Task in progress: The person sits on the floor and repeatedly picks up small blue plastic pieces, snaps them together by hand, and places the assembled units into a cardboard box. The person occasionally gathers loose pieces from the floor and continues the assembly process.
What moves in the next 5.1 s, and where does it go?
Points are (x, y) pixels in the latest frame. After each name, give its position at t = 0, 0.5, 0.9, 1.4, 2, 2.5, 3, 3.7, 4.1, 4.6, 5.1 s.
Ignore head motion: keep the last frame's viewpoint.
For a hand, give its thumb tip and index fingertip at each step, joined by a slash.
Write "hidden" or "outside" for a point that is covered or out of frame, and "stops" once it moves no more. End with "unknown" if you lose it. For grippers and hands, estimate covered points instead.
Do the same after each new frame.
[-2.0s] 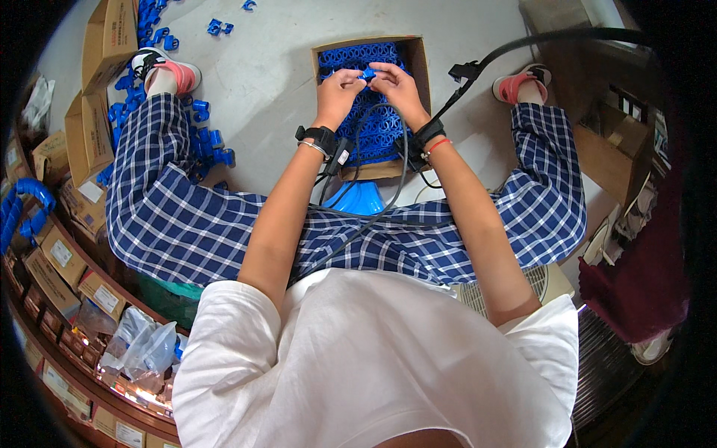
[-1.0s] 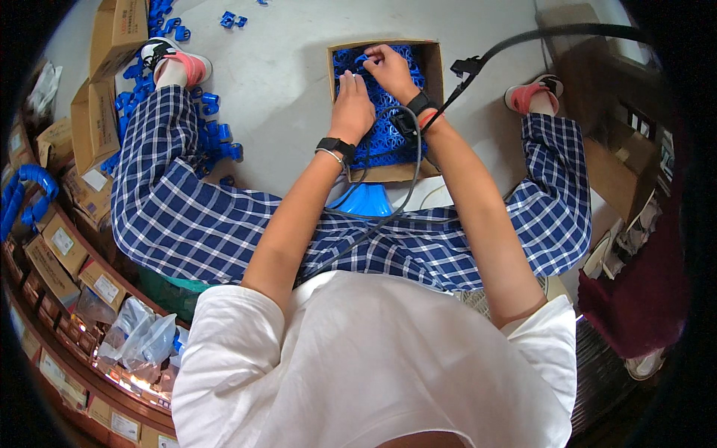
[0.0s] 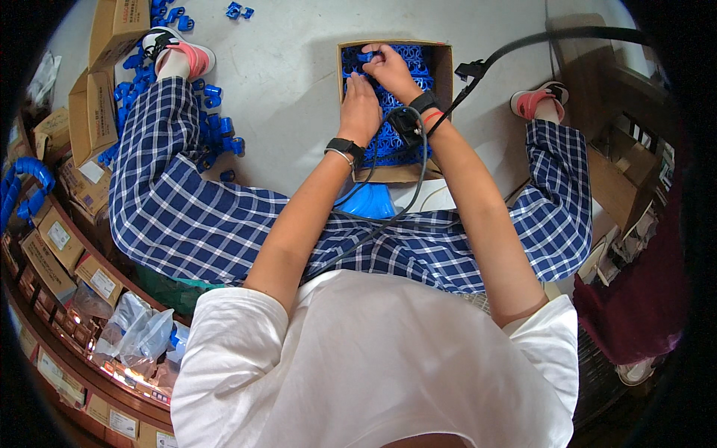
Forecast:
left hand: (373, 102)/(361, 76) (373, 104)/(362, 78) (374, 105)/(360, 78) (374, 106)/(363, 79) (380, 96)/(367, 70) (330, 36)/(305, 8) unknown
right hand: (363, 63)/(363, 53) (361, 63)/(361, 54) (357, 64)/(358, 62) (357, 66)/(358, 63) (383, 56)/(380, 51) (435, 13)/outside (570, 16)/outside (508, 42)/(499, 31) (452, 79)/(445, 72) (431, 83)/(423, 78) (425, 87)/(419, 82)

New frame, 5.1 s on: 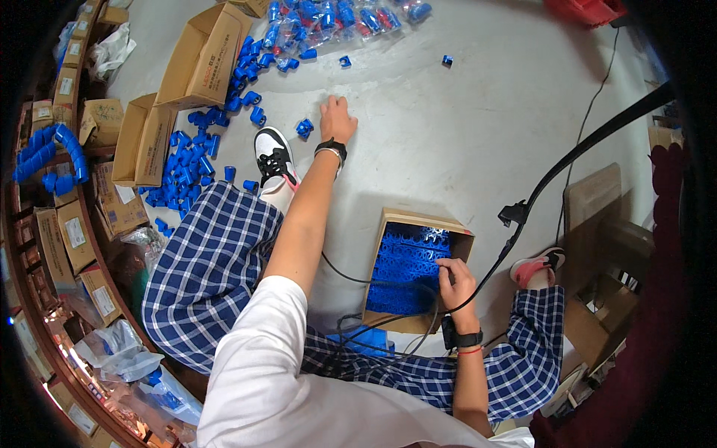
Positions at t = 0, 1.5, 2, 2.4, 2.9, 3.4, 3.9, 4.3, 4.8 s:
small blue plastic clip: (447, 60) (447, 61) (466, 74) (555, 196) (436, 232) (416, 221) (417, 220) (423, 221) (413, 221)
small blue plastic clip: hidden hidden (355, 99) (356, 257) hidden hidden hidden hidden hidden
small blue plastic clip: hidden hidden (356, 93) (357, 222) hidden hidden hidden hidden hidden
small blue plastic clip: (345, 62) (347, 71) (364, 87) (358, 203) hidden hidden hidden hidden hidden
left hand: (351, 119)/(343, 106) (353, 73)/(348, 64) (356, 72)/(368, 74) (362, 167)/(372, 168) (405, 256)/(411, 246) (396, 248)/(401, 223) (394, 253)/(401, 228) stops
right hand: (443, 267)/(440, 262) (452, 79)/(448, 54) (470, 79)/(464, 68) (539, 175)/(551, 167) (429, 228)/(439, 218) (415, 220)/(416, 210) (415, 219)/(415, 211) (417, 216)/(420, 214) (410, 217)/(411, 212)

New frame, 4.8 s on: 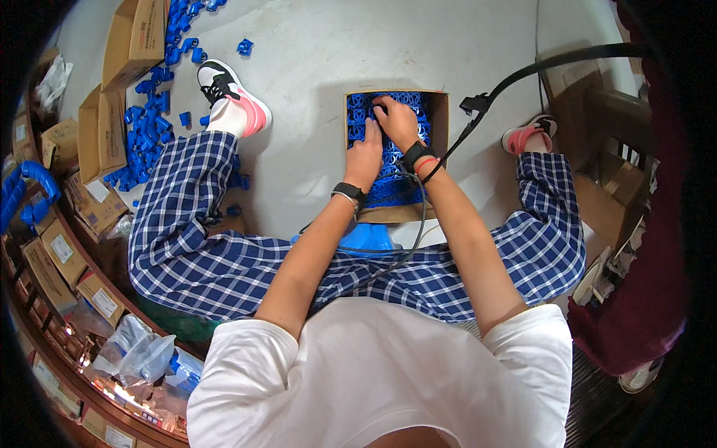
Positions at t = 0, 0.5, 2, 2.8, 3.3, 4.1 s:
left hand: (372, 153)/(372, 123) (371, 151)/(372, 121) (371, 151)/(372, 133) (375, 154)/(377, 134) (366, 119)/(375, 125) (371, 117)/(379, 125)
right hand: (377, 108)/(378, 103) (378, 104)/(379, 102) (366, 113)/(369, 113) (375, 109)/(371, 103) (385, 118)/(377, 112) (369, 131)/(378, 127)

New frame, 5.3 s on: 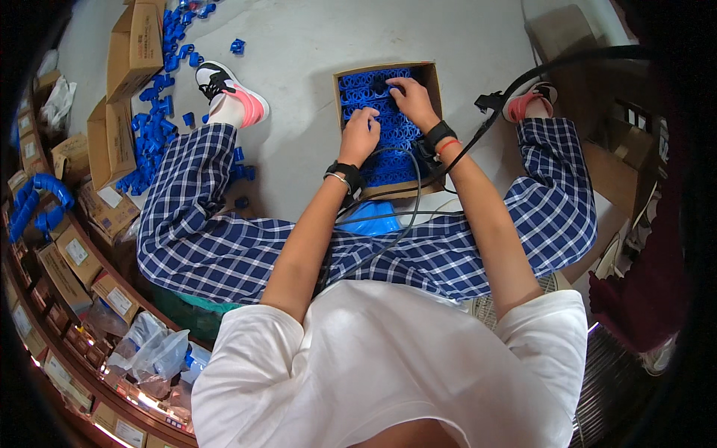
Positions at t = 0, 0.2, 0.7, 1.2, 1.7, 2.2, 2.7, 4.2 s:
small blue plastic clip: (394, 88) (382, 85) (376, 89) (374, 86) hidden hidden hidden hidden
left hand: (375, 120)/(376, 114) (371, 125)/(371, 114) (368, 125)/(365, 108) (368, 127)/(365, 107) (368, 127)/(365, 107) (368, 128)/(364, 107) (367, 128)/(365, 104) (345, 81)/(370, 95)
right hand: (391, 90)/(389, 82) (381, 88)/(380, 82) (376, 89)/(374, 84) (377, 92)/(373, 86) (377, 93)/(373, 87) (373, 94)/(372, 90) (370, 89)/(371, 89) (369, 111)/(358, 99)

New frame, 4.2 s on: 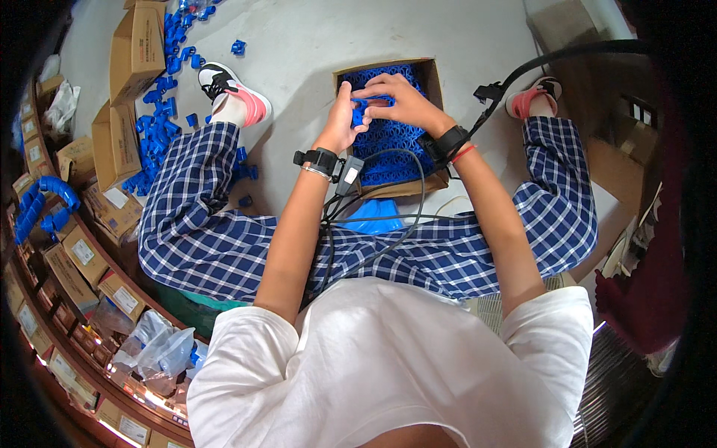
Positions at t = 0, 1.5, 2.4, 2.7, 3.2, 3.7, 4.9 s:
small blue plastic clip: (360, 108) (397, 88) (389, 82) (387, 83) (383, 84) hidden hidden
left hand: (346, 81)/(372, 95) (373, 114)/(378, 96) (374, 118)/(380, 99) (374, 119)/(379, 99) (374, 120)/(379, 99) (375, 120)/(379, 102) (369, 87)/(378, 90)
right hand: (370, 111)/(359, 98) (390, 95)/(391, 80) (388, 87)/(389, 85) (387, 88)/(386, 85) (383, 87)/(383, 85) (383, 90)/(383, 89) (398, 93)/(397, 82)

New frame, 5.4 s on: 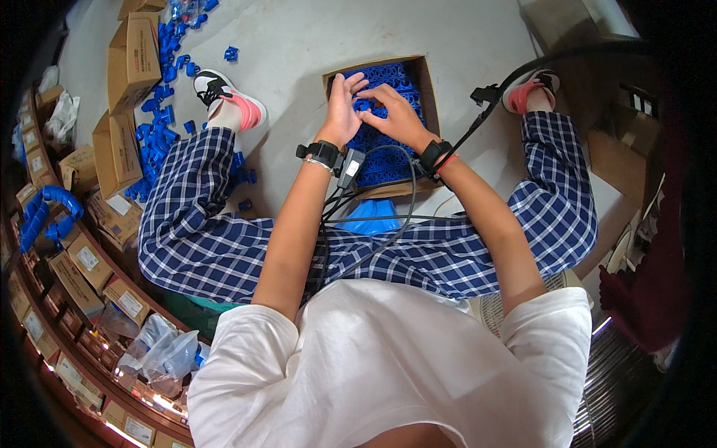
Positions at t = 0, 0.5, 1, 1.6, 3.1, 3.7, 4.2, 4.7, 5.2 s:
small blue plastic clip: (362, 105) (375, 103) (403, 89) (392, 79) hidden hidden hidden hidden hidden
left hand: (338, 73)/(363, 74) (362, 88)/(370, 79) (372, 99)/(376, 85) (378, 89)/(378, 83) (382, 102)/(379, 85) (226, 74)/(221, 58) (104, 404)/(88, 399) (97, 199)/(95, 188) (234, 66)/(212, 56)
right hand: (365, 114)/(363, 99) (378, 102)/(379, 97) (400, 87)/(403, 83) (393, 84)/(393, 82) (395, 92)/(390, 81) (384, 91)/(377, 80) (340, 134)/(321, 127) (323, 270)/(324, 270) (290, 320)/(291, 313)

